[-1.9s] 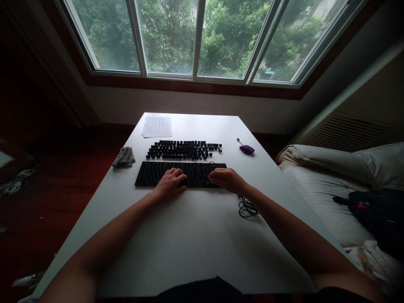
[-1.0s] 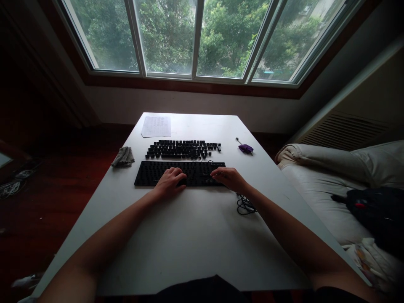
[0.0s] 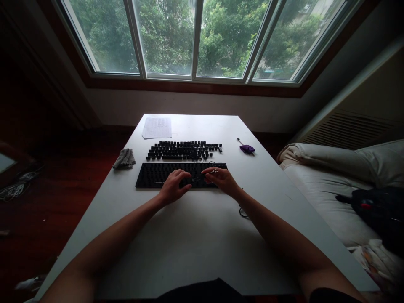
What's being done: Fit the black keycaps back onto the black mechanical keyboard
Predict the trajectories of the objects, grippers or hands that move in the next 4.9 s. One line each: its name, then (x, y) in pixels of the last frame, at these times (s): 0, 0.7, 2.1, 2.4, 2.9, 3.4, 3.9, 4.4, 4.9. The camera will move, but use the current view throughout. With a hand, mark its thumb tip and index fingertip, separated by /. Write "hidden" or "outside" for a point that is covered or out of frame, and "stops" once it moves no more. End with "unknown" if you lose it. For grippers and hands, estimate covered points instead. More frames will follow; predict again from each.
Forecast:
wire keycap puller: (210, 173) (201, 173) (206, 166) (211, 157) (209, 159) (208, 158) (216, 165) stops
small black keycap: (197, 178) (191, 177) (201, 165) (210, 155) (209, 156) hidden hidden hidden hidden
right hand: (207, 177)/(203, 174) (200, 177)/(197, 175) (201, 169)/(201, 164) (211, 158)/(211, 153) (210, 160)/(210, 155) (210, 154)/(209, 155) (220, 153)/(218, 158) (220, 157)/(214, 165) (217, 163)/(214, 167)

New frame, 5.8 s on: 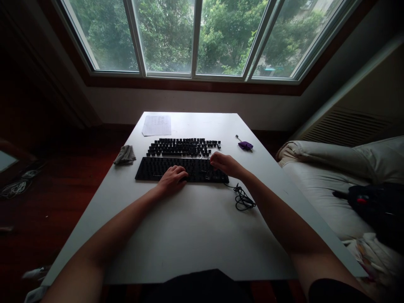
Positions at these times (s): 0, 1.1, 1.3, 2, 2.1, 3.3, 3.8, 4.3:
wire keycap puller: (211, 163) (213, 170) (214, 170) (215, 169) (215, 169) (201, 170) (207, 168) (205, 168)
small black keycap: hidden hidden hidden hidden hidden (193, 173) (203, 171) (202, 170)
left hand: (185, 181)/(188, 177) (187, 177)/(188, 176) (186, 178)/(188, 176) (186, 178)/(189, 176) (186, 178)/(189, 176) (191, 176)/(194, 172) stops
right hand: (212, 165)/(212, 164) (215, 171)/(213, 172) (215, 171)/(213, 171) (218, 168)/(216, 169) (218, 168)/(216, 168) (205, 171)/(202, 170) (209, 169)/(206, 168) (205, 172)/(202, 173)

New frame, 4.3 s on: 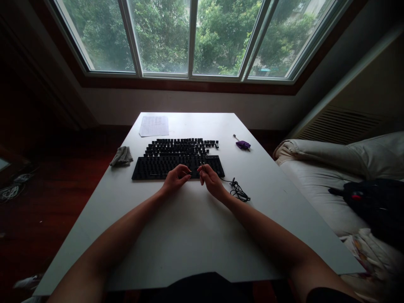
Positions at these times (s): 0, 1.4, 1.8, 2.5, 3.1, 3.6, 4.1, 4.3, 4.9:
wire keycap puller: (203, 167) (214, 153) (214, 153) (216, 150) (216, 155) (216, 166) stops
small black keycap: (199, 170) (209, 151) stops
right hand: (202, 171)/(199, 172) (211, 153)/(211, 152) (209, 154)/(209, 152) (213, 146)/(210, 149) (216, 158)/(217, 165) (218, 166)/(215, 167) (217, 162)/(217, 164) stops

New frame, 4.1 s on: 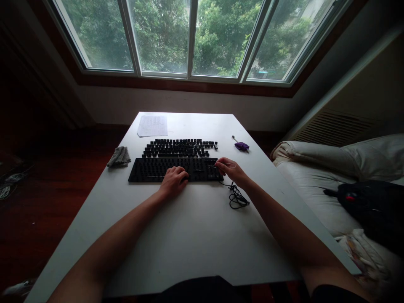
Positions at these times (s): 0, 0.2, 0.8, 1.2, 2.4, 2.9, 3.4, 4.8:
wire keycap puller: (217, 166) (218, 165) (217, 167) (217, 166) (222, 174) stops
left hand: (186, 181)/(189, 178) (187, 181)/(189, 178) (186, 181)/(189, 178) (187, 182)/(188, 178) (187, 181)/(189, 178) (188, 181)/(190, 177) (187, 182)/(189, 179) (214, 181)/(211, 177)
right hand: (218, 164)/(218, 166) (216, 167)/(216, 166) (215, 165)/(216, 165) (213, 167)/(213, 166) (219, 173)/(218, 174) (222, 171)/(221, 172) (221, 173)/(220, 174) (219, 174)/(218, 177)

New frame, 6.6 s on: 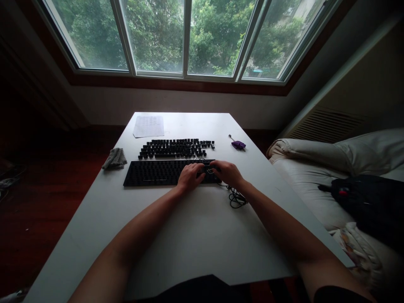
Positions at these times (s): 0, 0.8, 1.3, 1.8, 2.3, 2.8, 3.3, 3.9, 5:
wire keycap puller: (213, 170) (216, 152) (217, 150) (218, 158) (223, 161) (232, 156) (226, 159) (223, 161) (221, 171)
wide black keycap: (208, 171) (209, 152) stops
right hand: (214, 170)/(211, 165) (213, 156)/(212, 152) (215, 154)/(214, 150) (216, 160)/(214, 156) (225, 158)/(223, 156) (226, 155)/(222, 155) (219, 164)/(218, 162) (220, 165)/(218, 164) (219, 175)/(216, 173)

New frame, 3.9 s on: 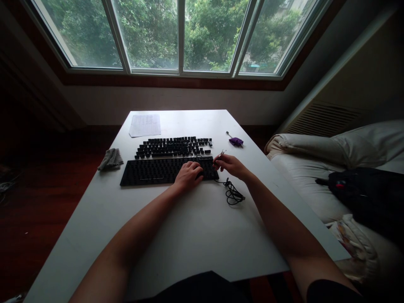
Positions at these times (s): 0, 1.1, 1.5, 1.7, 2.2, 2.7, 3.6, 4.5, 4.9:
wire keycap puller: (219, 158) (218, 168) (217, 168) (220, 165) (222, 163) (216, 165) (205, 169) hidden hidden
small black keycap: hidden hidden (213, 176) (212, 175) (212, 171) (206, 171) (208, 168) (213, 153) (213, 150)
right hand: (216, 163)/(214, 162) (216, 173)/(212, 171) (216, 173)/(213, 170) (219, 171)/(215, 169) (219, 168)/(215, 166) (212, 171)/(208, 168) (210, 170)/(208, 168) (215, 156)/(216, 153) (214, 153)/(214, 149)

